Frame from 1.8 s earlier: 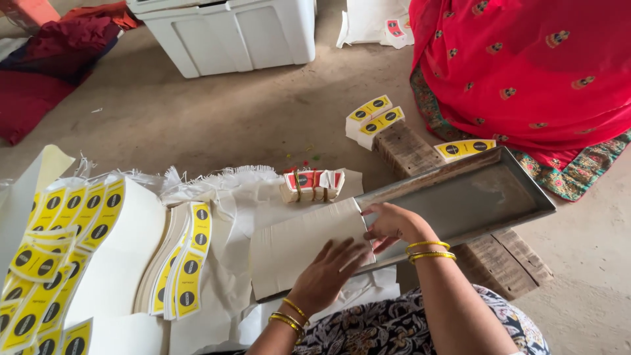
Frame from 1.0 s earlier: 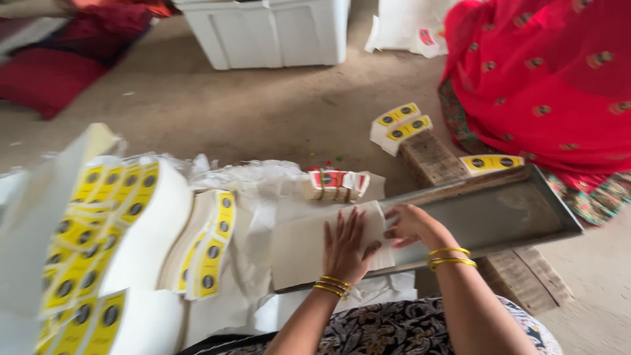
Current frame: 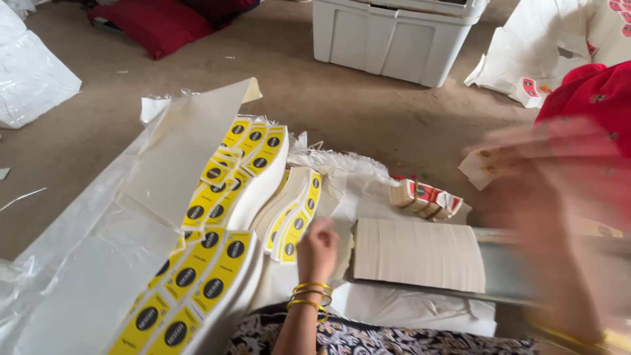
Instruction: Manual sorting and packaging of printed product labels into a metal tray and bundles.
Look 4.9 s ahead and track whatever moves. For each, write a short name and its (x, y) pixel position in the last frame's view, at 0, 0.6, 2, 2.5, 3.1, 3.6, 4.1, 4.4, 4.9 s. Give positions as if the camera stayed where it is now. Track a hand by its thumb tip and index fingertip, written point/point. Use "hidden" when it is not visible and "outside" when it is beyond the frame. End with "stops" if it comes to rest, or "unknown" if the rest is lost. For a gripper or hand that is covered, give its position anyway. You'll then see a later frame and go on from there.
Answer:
stack of yellow labels: (304, 215) (313, 198) (339, 217) (398, 273) outside outside outside outside outside
left hand: (328, 232)/(327, 222) (284, 205)/(284, 195) (304, 215)/(300, 205) unknown
right hand: (442, 173)/(427, 178) (297, 203)/(311, 217) (335, 219)/(331, 204) unknown

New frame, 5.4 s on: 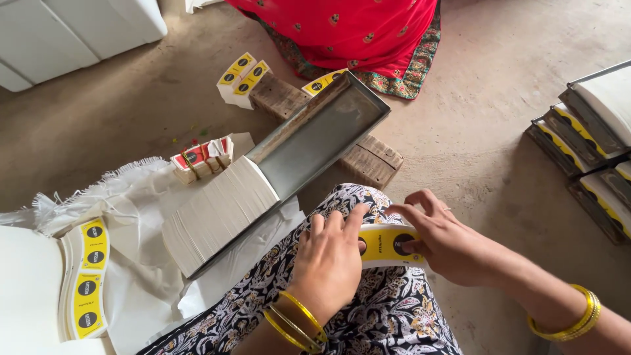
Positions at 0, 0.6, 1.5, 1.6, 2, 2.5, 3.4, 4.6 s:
stack of yellow labels: (383, 245) (380, 262) (364, 247) (366, 250) (379, 247) (371, 245) (341, 254) (308, 224)
left hand: (362, 247)/(354, 225) (335, 280)/(348, 241) (300, 271)/(293, 225) (319, 263)/(308, 216) (373, 227)/(356, 202) (357, 214)/(348, 193) (276, 241)/(297, 205) (268, 243)/(271, 198)
right hand: (403, 249)/(383, 213) (397, 285)/(388, 236) (375, 269)/(366, 218) (375, 270)/(366, 219) (428, 243)/(398, 202) (415, 221)/(367, 188) (355, 273)/(346, 224) (324, 246)/(319, 210)

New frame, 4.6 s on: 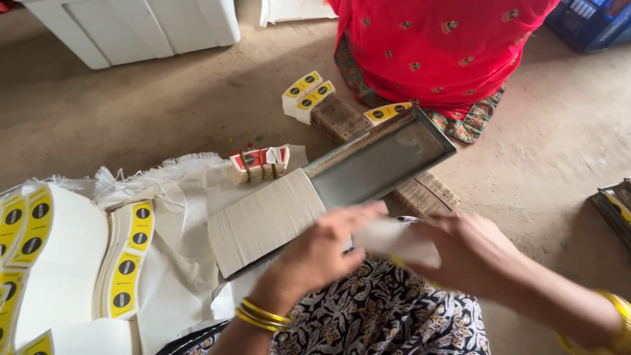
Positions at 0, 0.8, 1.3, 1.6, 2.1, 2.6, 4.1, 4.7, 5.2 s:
stack of yellow labels: (394, 242) (330, 179) (331, 178) (332, 179) (333, 181) (331, 181) (326, 176) (329, 178) (324, 183)
left hand: (362, 253)/(377, 209) (260, 248)/(259, 224) (341, 219)/(318, 184) (332, 211)/(322, 184) (341, 219)/(337, 182) (347, 214)/(319, 177) (335, 205)/(343, 172) (335, 222)/(326, 198) (317, 171)/(308, 155)
right hand: (410, 268)/(406, 230) (322, 180)/(340, 172) (323, 164)/(329, 165) (323, 167)/(328, 163) (327, 163)/(327, 165) (330, 175)/(324, 163) (343, 178)/(320, 158) (330, 180)/(320, 158) (343, 172)/(322, 165)

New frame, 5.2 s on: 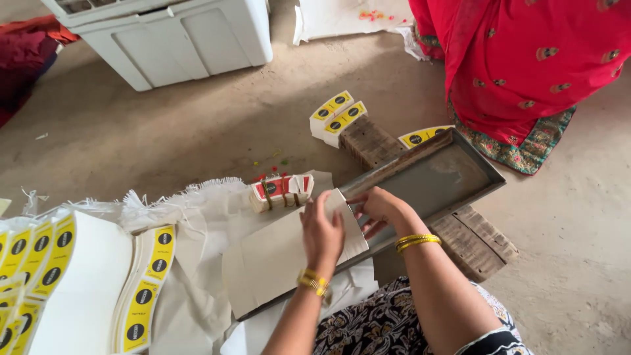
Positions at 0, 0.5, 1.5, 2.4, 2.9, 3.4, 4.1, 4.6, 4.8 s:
long metal tray: (394, 192) (381, 210) (385, 237) stops
long row of labels with white edges: (281, 256) (281, 256) (273, 266) (302, 264) stops
stack of yellow labels: (151, 284) (151, 284) (151, 284) (151, 284) (152, 255) (146, 253) (160, 249) (191, 250) (249, 273)
left hand: (340, 213)/(330, 194) (351, 208)/(327, 173) (351, 236)/(323, 203) (259, 306)/(254, 284) (79, 306)/(75, 294) (66, 306)/(68, 294) (77, 302)/(69, 295) (232, 299)/(211, 258) (276, 313)/(260, 278)
right hand: (369, 213)/(347, 202) (440, 166)/(464, 133) (359, 223)/(359, 229) (351, 205)/(360, 190) (167, 242)/(191, 250) (153, 258)/(182, 254) (172, 251)/(184, 252) (220, 237)/(239, 219) (269, 248)/(287, 240)

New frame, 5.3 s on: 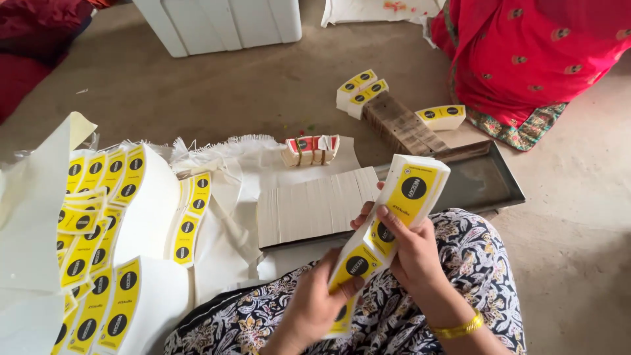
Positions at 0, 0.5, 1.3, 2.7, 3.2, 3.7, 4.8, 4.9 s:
stack of yellow labels: (383, 237) (544, 163) (421, 279) (529, 262) (500, 265) (513, 251) (554, 241) (566, 241)
left hand: (365, 284)/(357, 264) (295, 315)/(298, 302) (365, 310)/(379, 279) (453, 282)/(489, 267) (430, 293)/(447, 285) (420, 260)/(401, 220) (492, 241)/(479, 209) (494, 243)/(482, 206)
right hand: (384, 210)/(378, 187) (507, 184)/(497, 172) (408, 288)/(398, 274) (490, 314)/(492, 249) (488, 320)/(484, 253) (479, 296)/(491, 246) (628, 262)/(559, 222) (609, 265)/(538, 224)

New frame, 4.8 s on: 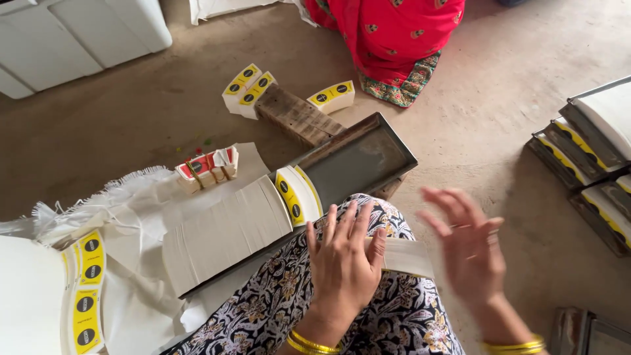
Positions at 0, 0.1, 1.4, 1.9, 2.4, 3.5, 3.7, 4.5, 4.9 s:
stack of yellow labels: (394, 256) (402, 255) (365, 260) (365, 260) (373, 175) (303, 184) (302, 191) (304, 196) (299, 197)
left hand: (384, 230)/(369, 197) (387, 231)/(370, 193) (304, 233)/(325, 200) (334, 257)/(347, 232) (307, 168)/(307, 151) (288, 196)/(253, 161) (287, 192)/(257, 168) (311, 230)/(293, 196) (315, 230)/(288, 198)
right hand: (495, 222)/(437, 192) (480, 230)/(420, 200) (373, 282)/(379, 230) (375, 281)/(375, 237) (380, 194)/(381, 158) (312, 192)/(313, 185) (302, 196)/(311, 182) (309, 189)/(305, 178) (305, 192)/(300, 175)

